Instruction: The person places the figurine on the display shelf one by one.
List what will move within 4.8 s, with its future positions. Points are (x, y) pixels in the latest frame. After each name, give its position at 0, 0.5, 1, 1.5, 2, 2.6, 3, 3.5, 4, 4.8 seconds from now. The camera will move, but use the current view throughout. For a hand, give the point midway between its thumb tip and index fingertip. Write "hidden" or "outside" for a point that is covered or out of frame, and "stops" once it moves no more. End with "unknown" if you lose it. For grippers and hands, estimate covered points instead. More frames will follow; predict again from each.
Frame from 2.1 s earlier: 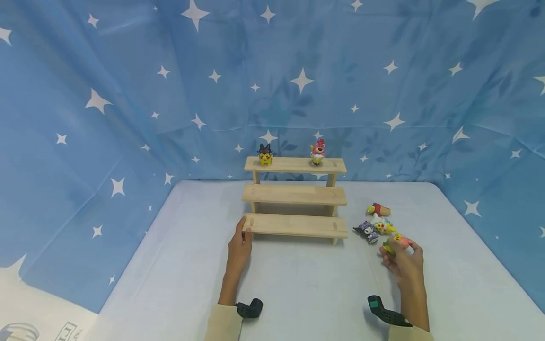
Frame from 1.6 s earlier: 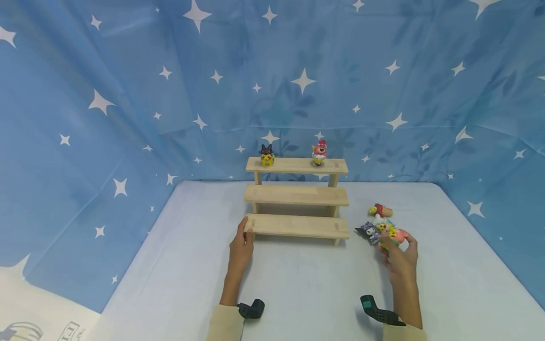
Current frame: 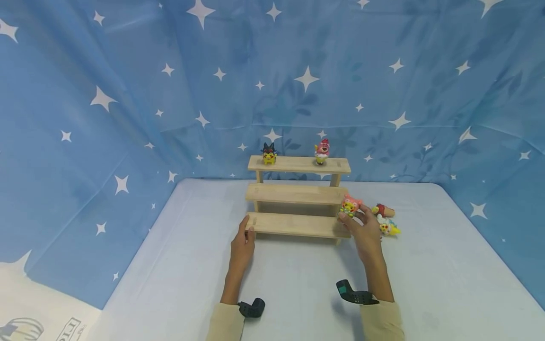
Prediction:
pink-hooded Pikachu figurine: (350, 206) (321, 193) (296, 184) (284, 182) (274, 183) (270, 183) stops
right hand: (353, 208) (323, 194) (300, 187) (289, 184) (277, 185) stops

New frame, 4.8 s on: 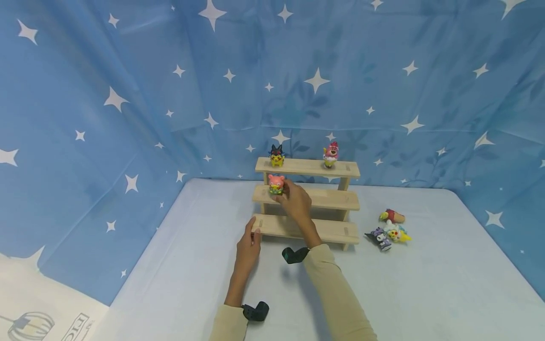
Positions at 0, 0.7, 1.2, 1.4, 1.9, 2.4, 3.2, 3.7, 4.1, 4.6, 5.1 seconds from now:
right hand: (281, 189) (281, 189) (281, 189) (281, 190) (286, 194) (309, 200) (396, 235) (391, 242) stops

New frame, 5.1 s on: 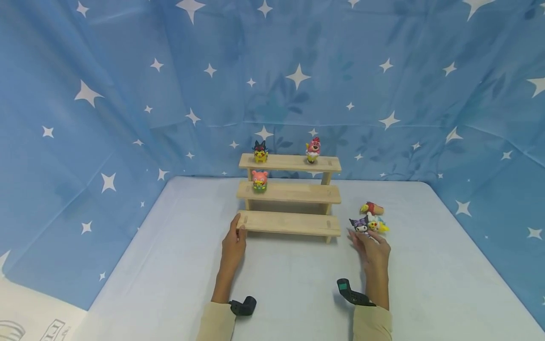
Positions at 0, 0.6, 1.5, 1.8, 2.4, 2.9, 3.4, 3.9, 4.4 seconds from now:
purple and black Kuromi figurine: (361, 225) (367, 220) (362, 211) (357, 203) (328, 187) (314, 186) (313, 183) stops
right hand: (368, 233) (370, 223) (361, 212) (353, 204) (329, 189) (316, 189) stops

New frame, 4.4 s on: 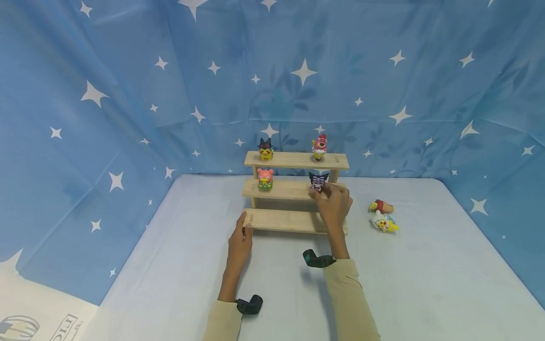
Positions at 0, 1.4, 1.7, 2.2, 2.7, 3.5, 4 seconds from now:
right hand: (321, 187) (333, 191) (363, 201) (409, 228) (394, 222) stops

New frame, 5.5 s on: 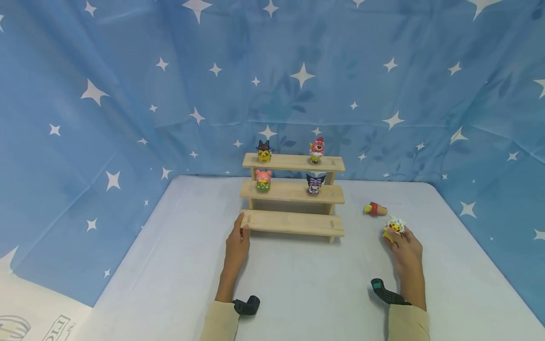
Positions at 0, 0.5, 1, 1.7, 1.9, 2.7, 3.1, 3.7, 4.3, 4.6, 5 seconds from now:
white-hooded Pikachu figurine: (394, 228) (389, 230) (370, 225) (327, 217) (317, 216) (269, 212) (260, 211) stops
right hand: (400, 226) (393, 228) (375, 225) (332, 219) (321, 219) (273, 214) (263, 213) stops

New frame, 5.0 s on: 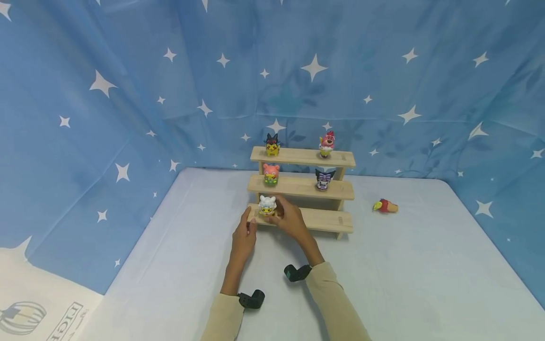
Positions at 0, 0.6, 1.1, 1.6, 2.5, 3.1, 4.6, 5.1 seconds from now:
red and yellow ice-cream cone figurine: (385, 206) (385, 206) (385, 206) (385, 206) (386, 208) (382, 208) (391, 211) (396, 208)
right hand: (271, 209) (272, 209) (288, 215) (338, 208) (397, 210) (391, 210) (401, 212) (404, 209)

